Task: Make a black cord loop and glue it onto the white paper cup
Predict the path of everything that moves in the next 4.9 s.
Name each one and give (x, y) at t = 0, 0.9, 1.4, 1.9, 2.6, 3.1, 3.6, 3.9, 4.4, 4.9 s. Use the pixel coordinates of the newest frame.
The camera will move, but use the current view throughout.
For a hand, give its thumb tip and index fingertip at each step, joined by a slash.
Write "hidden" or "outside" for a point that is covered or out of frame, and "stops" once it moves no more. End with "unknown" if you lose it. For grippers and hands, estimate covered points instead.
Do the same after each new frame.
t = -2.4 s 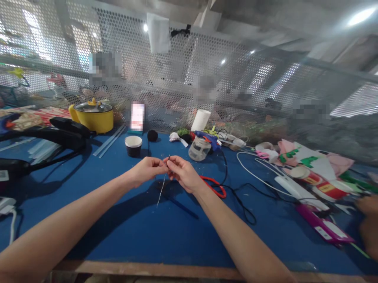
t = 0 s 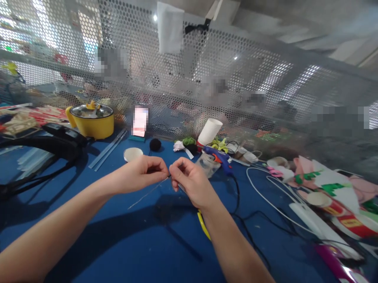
thin metal wire wrapped with black cord: (161, 182) (165, 183) (165, 181) (164, 183) (164, 180) (166, 200) (165, 205) (164, 204) (166, 208) (165, 205)
left hand: (169, 175)/(165, 181) (175, 173)/(168, 178) (173, 172)/(166, 177) (171, 175)/(167, 179) (171, 177)/(164, 180) (175, 193)/(170, 194) (167, 198)/(165, 200) (169, 199)/(164, 201) (174, 202)/(167, 204) (172, 199)/(166, 201)
right hand: (169, 165)/(173, 172) (169, 163)/(171, 170) (169, 162)/(170, 170) (168, 165)/(171, 171) (166, 165)/(171, 174) (170, 181)/(174, 186) (168, 187)/(173, 195) stops

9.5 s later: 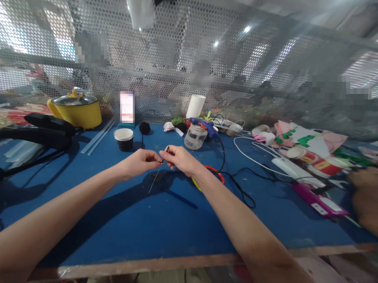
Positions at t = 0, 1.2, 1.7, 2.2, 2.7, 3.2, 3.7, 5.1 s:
right hand: (158, 152)/(164, 159) (155, 152)/(162, 159) (158, 149)/(164, 157) (156, 150)/(164, 157) (160, 145)/(164, 151) (158, 149)/(164, 156) (157, 150)/(165, 158) (138, 134)/(136, 138)

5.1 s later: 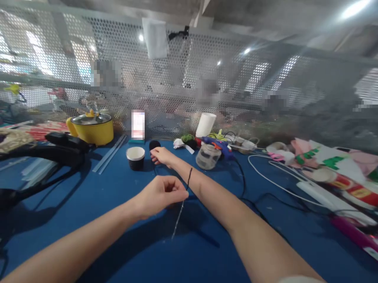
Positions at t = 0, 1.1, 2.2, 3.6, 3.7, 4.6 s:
thin metal wire wrapped with black cord: (184, 200) (182, 191) (178, 179) (178, 188) stops
black yarn ball: (154, 145) (168, 141) stops
left hand: (191, 194)/(182, 197) (188, 185)/(181, 189) (179, 182)/(175, 186) (183, 185)/(178, 188) stops
right hand: (151, 151)/(149, 156) (181, 179)/(182, 181) (176, 173)/(182, 178) (178, 176)/(180, 178) (178, 176)/(181, 178) (177, 173)/(179, 178)

